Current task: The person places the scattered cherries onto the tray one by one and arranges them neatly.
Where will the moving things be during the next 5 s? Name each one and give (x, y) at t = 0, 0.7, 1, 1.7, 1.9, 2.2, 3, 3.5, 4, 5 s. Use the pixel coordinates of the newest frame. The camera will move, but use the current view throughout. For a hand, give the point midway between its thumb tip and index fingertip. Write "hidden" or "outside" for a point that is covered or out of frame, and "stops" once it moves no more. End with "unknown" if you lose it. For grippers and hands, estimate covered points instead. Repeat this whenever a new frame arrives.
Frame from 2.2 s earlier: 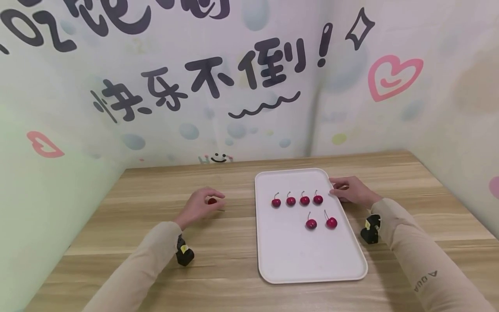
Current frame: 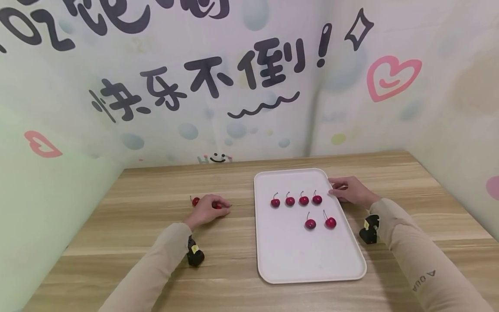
red cherry with stem: (216, 205) (215, 205) (215, 208) (216, 217) (216, 218) (217, 217) (240, 220) (262, 231) (278, 230) (293, 229)
left hand: (229, 209) (228, 206) (227, 204) (225, 206) (225, 206) (224, 205) (242, 206) (267, 217) (281, 218) (294, 217)

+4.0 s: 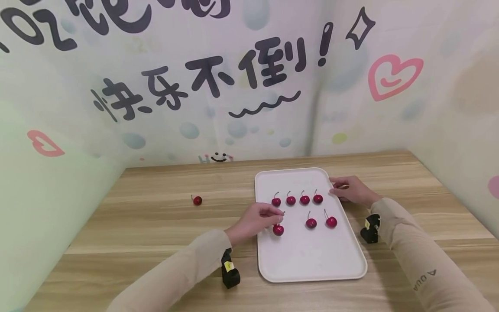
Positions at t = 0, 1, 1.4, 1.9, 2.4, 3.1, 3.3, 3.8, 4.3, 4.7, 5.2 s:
red cherry with stem: (278, 230) (294, 228) stops
left hand: (282, 217) (295, 217) (294, 217) (293, 215) (292, 215) (292, 215) (292, 215) (285, 214) (257, 205) (232, 199) (203, 192)

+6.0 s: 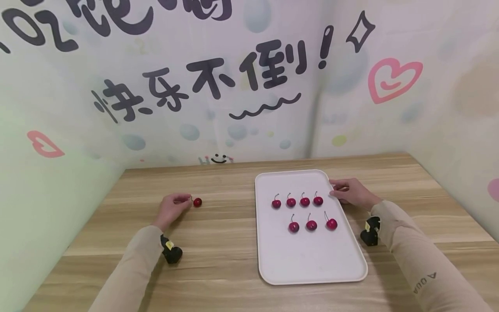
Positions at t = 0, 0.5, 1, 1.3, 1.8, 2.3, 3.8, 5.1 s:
red cherry with stem: (197, 203) (199, 202) (199, 201) (200, 201) (199, 201) (199, 200) (221, 211) (264, 228)
left hand: (190, 198) (194, 200) (194, 203) (195, 203) (195, 201) (197, 196) (221, 198) (266, 214)

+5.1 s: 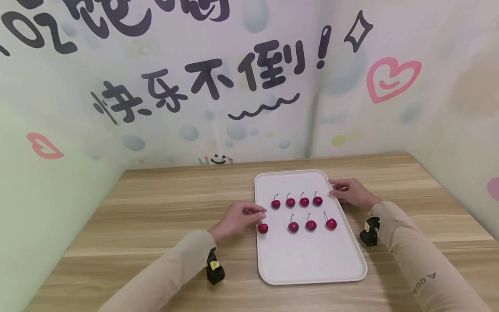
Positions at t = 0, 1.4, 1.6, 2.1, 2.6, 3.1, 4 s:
red cherry with stem: (263, 228) (276, 228) stops
left hand: (265, 214) (278, 216) stops

